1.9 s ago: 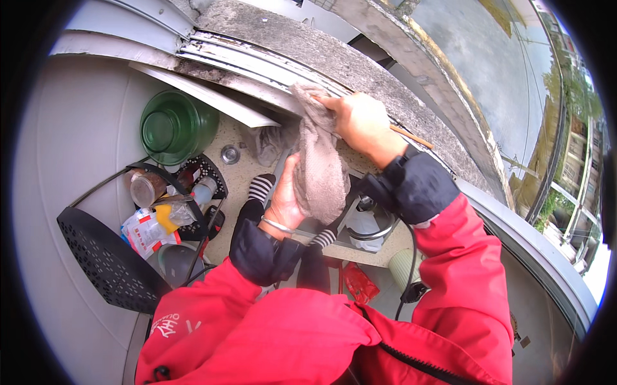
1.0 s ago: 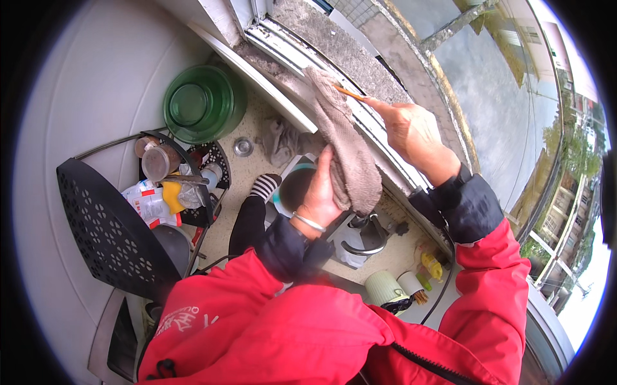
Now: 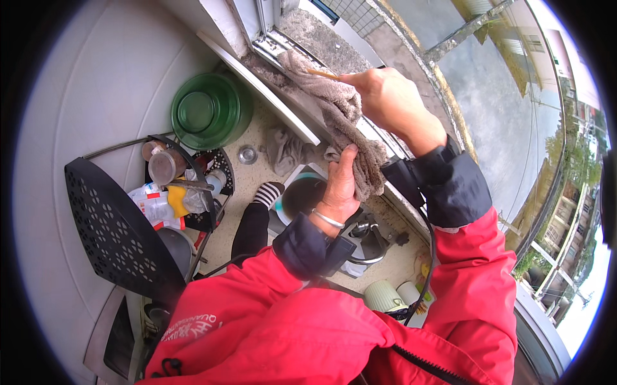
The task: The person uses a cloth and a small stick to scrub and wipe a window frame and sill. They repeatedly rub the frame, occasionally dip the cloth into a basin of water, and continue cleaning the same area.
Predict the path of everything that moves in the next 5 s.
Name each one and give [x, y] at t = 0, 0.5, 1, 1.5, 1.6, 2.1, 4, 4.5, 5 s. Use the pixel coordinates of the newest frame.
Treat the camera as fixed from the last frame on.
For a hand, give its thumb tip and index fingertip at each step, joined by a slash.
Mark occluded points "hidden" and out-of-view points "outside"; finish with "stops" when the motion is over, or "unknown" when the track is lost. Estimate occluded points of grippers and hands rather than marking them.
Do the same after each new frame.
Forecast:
grey-brown cleaning cloth: [339, 116] [304, 91] [306, 93] [357, 146] [356, 159] [324, 171] [303, 217] [307, 216] [318, 219]
thin wooden chopstick: [330, 76] [298, 58] [296, 53] [394, 134] [392, 153] [340, 239] [316, 261] [318, 262] [325, 250]
left hand: [353, 144]/[367, 140] [342, 125]/[354, 123] [338, 123]/[351, 120] [365, 186]/[369, 167] [361, 200]/[367, 182] [323, 223]/[328, 213] [309, 246]/[310, 240] [313, 248]/[313, 240] [323, 250]/[323, 240]
right hand: [362, 89]/[346, 80] [320, 71]/[310, 64] [325, 64]/[309, 58] [406, 167]/[402, 147] [405, 183]/[401, 165] [371, 221]/[365, 209] [372, 170]/[362, 163] [337, 233]/[336, 232] [332, 265]/[332, 259]

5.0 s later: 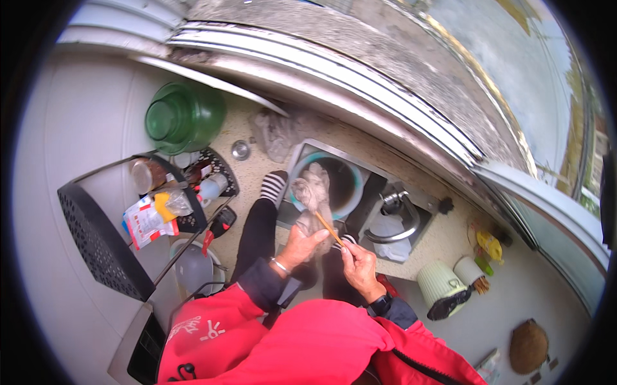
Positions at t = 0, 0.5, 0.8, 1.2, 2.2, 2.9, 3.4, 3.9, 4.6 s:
grey-brown cleaning cloth: [312, 194] [387, 189] [421, 145] [401, 140] [239, 39] [176, 38] [201, 33] [303, 190] [315, 200]
thin wooden chopstick: [332, 232] [462, 241] [485, 169] [457, 136] [301, 21] [221, 11] [266, 2] [364, 200] [356, 230]
left hand: [326, 232]/[326, 220] [348, 239]/[352, 197] [406, 179]/[409, 139] [400, 169]/[396, 135] [263, 38]/[259, 28] [183, 24]/[185, 24] [236, 42]/[233, 19] [300, 216]/[311, 191] [317, 211]/[304, 209]
right hand: [344, 249]/[344, 243] [448, 262]/[458, 247] [497, 206]/[493, 191] [471, 155]/[460, 138] [321, 13]/[302, 17] [241, 4]/[230, 9] [290, 11]/[274, 3] [387, 224]/[378, 205] [360, 254]/[357, 244]

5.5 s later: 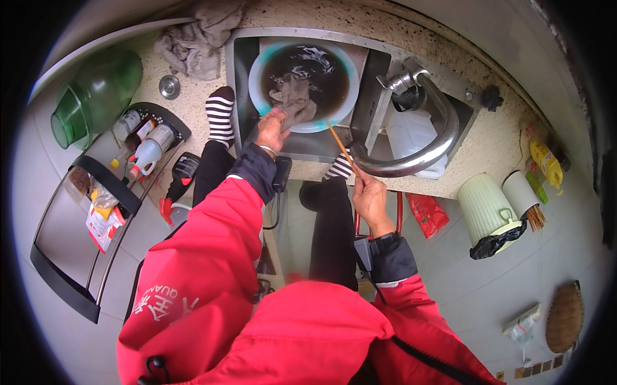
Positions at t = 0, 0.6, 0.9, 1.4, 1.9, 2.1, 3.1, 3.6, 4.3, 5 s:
grey-brown cleaning cloth: [294, 99] [295, 99] [300, 113] [307, 102] [301, 110] [297, 94] [307, 96] [309, 117] [306, 98] [307, 110]
thin wooden chopstick: [344, 151] [352, 102] [335, 101] stops
left hand: [284, 113]/[279, 109] [283, 120]/[284, 120] [290, 148]/[297, 143] [292, 118]/[293, 113] [251, 150]/[254, 139] [272, 128]/[275, 128] [283, 111]/[279, 111] [302, 111]/[307, 112] [285, 108]/[282, 110] [295, 120]/[297, 112]
right hand: [360, 179]/[356, 169] [357, 138]/[359, 118] [311, 154]/[311, 121] [330, 160]/[333, 135] [301, 142]/[295, 122] [314, 122]/[306, 107] [327, 109]/[329, 108] [299, 137]/[297, 139] [315, 112]/[312, 107] [314, 121]/[320, 111]

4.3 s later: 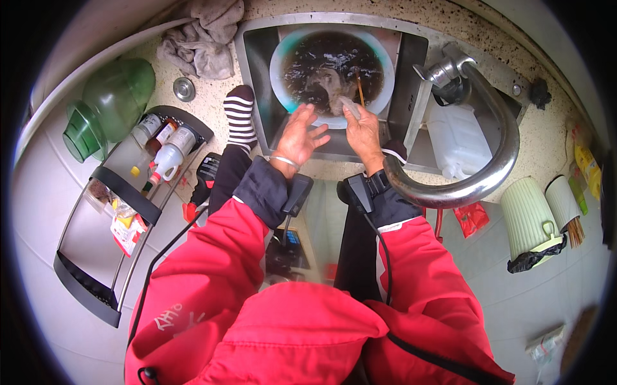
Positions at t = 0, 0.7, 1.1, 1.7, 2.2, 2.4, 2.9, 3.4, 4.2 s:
grey-brown cleaning cloth: [334, 92] [334, 107] [333, 125] [326, 103] [330, 125] [330, 125] [326, 94] [335, 123] [332, 134]
left hand: [310, 105]/[309, 105] [322, 118]/[324, 109] [325, 104]/[336, 101] [303, 98]/[301, 89] [325, 105]/[338, 105] [325, 114]/[337, 107] [298, 105]/[292, 100] [321, 111]/[335, 115] [320, 146]/[335, 140]
right hand: [344, 108]/[342, 102] [342, 120]/[348, 108] [340, 149]/[330, 145] [351, 107]/[354, 101] [335, 159]/[329, 149] [316, 151]/[319, 147] [357, 105]/[360, 104] [351, 131]/[339, 134] [355, 128]/[352, 111]

